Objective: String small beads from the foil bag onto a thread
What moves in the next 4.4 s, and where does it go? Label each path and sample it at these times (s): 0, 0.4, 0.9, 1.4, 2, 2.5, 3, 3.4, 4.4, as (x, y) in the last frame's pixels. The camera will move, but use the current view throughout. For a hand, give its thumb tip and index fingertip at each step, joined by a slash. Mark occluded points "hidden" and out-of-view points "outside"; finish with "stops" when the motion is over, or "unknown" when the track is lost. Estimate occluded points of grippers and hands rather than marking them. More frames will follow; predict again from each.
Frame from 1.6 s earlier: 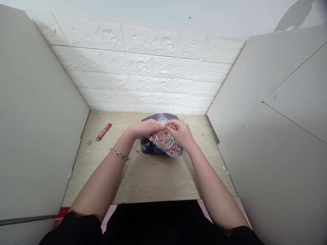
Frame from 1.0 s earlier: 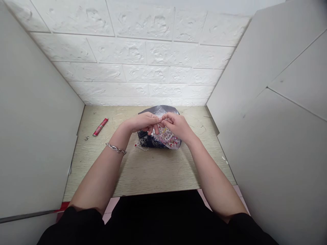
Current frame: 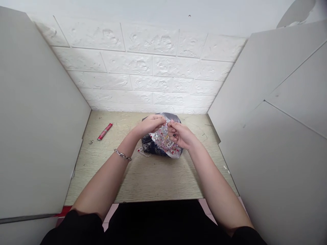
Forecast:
left hand: (166, 121)/(162, 125) (166, 123)/(162, 127) (170, 122)/(167, 128) (171, 121)/(164, 128) (171, 121)/(165, 128) (171, 121)/(168, 130) (170, 120)/(169, 128) stops
right hand: (170, 120)/(170, 126) (171, 121)/(171, 126) (173, 121)/(172, 120) (173, 120)/(171, 119) (172, 121)/(170, 120) (170, 122)/(168, 120) (170, 121)/(169, 123) (173, 119)/(170, 120) (177, 118)/(178, 122)

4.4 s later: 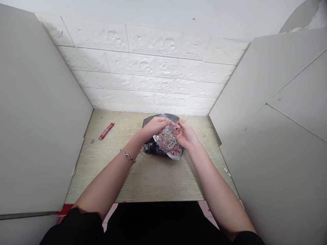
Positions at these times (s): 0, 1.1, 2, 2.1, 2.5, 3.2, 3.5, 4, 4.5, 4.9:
left hand: (172, 122)/(173, 127) (173, 122)/(172, 128) (174, 121)/(172, 128) (174, 121)/(172, 129) (174, 122)/(173, 129) (174, 122)/(167, 129) (174, 122)/(165, 129) (173, 121)/(163, 127) (172, 120)/(164, 127) (170, 123)/(168, 125)
right hand: (179, 119)/(180, 123) (174, 121)/(172, 120) (175, 121)/(173, 121) (175, 120)/(173, 121) (173, 121)/(172, 121) (173, 121)/(172, 121) (173, 122)/(172, 120) stops

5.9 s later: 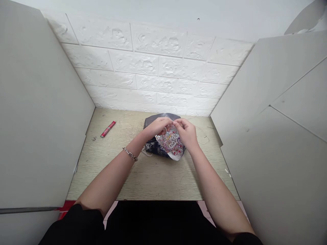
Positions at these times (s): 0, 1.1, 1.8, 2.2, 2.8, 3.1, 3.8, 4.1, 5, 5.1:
right hand: (174, 123)/(173, 124) (179, 118)/(180, 124) (177, 119)/(180, 124) (177, 120)/(180, 125) (175, 121)/(178, 128) (175, 121)/(178, 128) (174, 122)/(178, 129) (174, 122)/(178, 129) (175, 122)/(174, 129) (175, 122)/(174, 128)

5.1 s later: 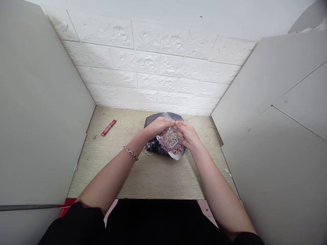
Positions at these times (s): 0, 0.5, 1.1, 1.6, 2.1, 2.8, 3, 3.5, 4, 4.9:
thin thread with small beads: (174, 123) (174, 122) (174, 122) (177, 124) (181, 126) (178, 123) (176, 121) (173, 120) (175, 122) (176, 123)
left hand: (176, 123)/(170, 129) (175, 122)/(171, 128) (174, 122)/(171, 127) (177, 123)/(175, 129) (179, 131)/(180, 133) (178, 123)/(176, 127) (176, 121)/(169, 125) (174, 120)/(170, 124) (171, 121)/(173, 125) (176, 128)/(171, 131)
right hand: (176, 121)/(175, 127) (174, 122)/(172, 123) (175, 122)/(173, 124) (182, 119)/(180, 122) (184, 120)/(180, 120) (180, 120)/(179, 120) (177, 122)/(176, 121) stops

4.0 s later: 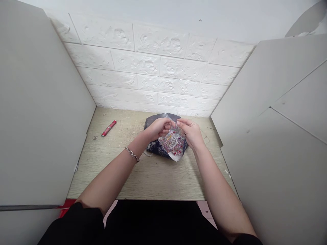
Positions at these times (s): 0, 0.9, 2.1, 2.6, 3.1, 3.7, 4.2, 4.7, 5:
left hand: (171, 122)/(173, 126) (176, 129)/(171, 132) (176, 129)/(171, 132) (175, 129)/(170, 131) (175, 129)/(170, 131) (176, 128)/(172, 132) (175, 124)/(173, 130) stops

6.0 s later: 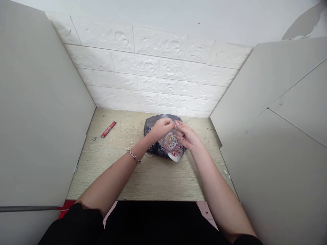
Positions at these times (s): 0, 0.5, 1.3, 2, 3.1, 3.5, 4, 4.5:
left hand: (176, 124)/(170, 129) (175, 125)/(171, 129) (176, 125)/(171, 130) (176, 124)/(171, 129) (177, 125)/(176, 131) (176, 125)/(176, 130) (176, 124)/(176, 129) (177, 121)/(178, 126)

